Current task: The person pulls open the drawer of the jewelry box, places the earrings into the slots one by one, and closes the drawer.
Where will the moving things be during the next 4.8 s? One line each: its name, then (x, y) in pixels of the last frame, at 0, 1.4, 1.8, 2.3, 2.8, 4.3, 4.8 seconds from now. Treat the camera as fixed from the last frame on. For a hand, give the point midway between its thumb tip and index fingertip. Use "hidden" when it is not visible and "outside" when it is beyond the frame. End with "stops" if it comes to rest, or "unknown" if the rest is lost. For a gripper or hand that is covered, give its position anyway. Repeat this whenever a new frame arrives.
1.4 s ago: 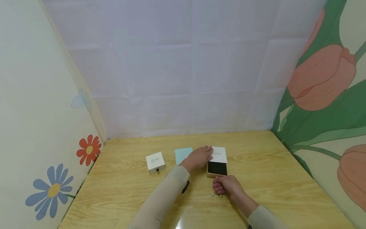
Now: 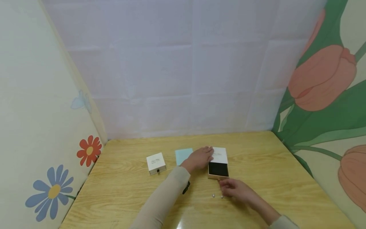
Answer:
small silver earring: (222, 197) (222, 196) (223, 193) (224, 187) (224, 184) (223, 170) (223, 170)
right hand: (224, 190) (224, 200) (225, 196) (226, 191) (226, 187) (227, 172) (226, 173)

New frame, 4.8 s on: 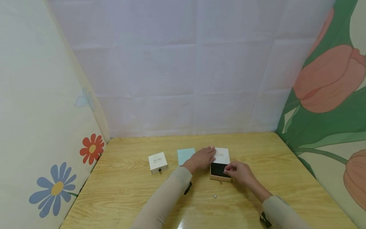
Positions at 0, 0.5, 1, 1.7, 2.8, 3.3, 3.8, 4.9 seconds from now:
right hand: (229, 174) (227, 174) (227, 174) (228, 175) (228, 175) (225, 173) (219, 185) (216, 202)

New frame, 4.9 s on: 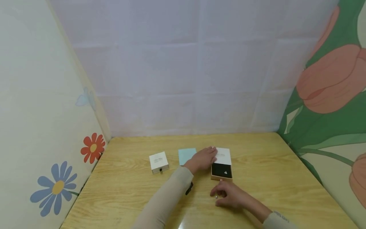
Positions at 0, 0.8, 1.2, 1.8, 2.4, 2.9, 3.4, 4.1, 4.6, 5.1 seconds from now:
small silver earring: (217, 197) (216, 197) (216, 196) (217, 193) (217, 186) (218, 179) (218, 174) (218, 169) stops
right hand: (217, 202) (217, 202) (218, 202) (220, 199) (219, 191) (221, 182) (221, 175) stops

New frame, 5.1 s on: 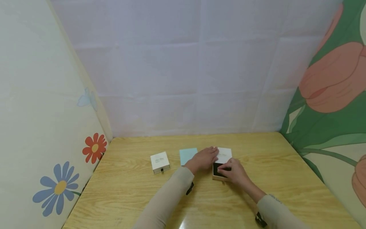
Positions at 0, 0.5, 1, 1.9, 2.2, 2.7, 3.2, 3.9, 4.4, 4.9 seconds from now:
right hand: (222, 172) (222, 172) (223, 173) (223, 173) (226, 169) (226, 183) (225, 185) (224, 183) (224, 181) (224, 180)

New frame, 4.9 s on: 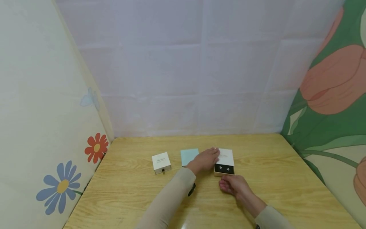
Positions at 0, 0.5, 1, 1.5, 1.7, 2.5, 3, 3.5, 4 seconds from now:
right hand: (225, 180) (225, 178) (225, 177) (226, 177) (226, 176) (225, 173) stops

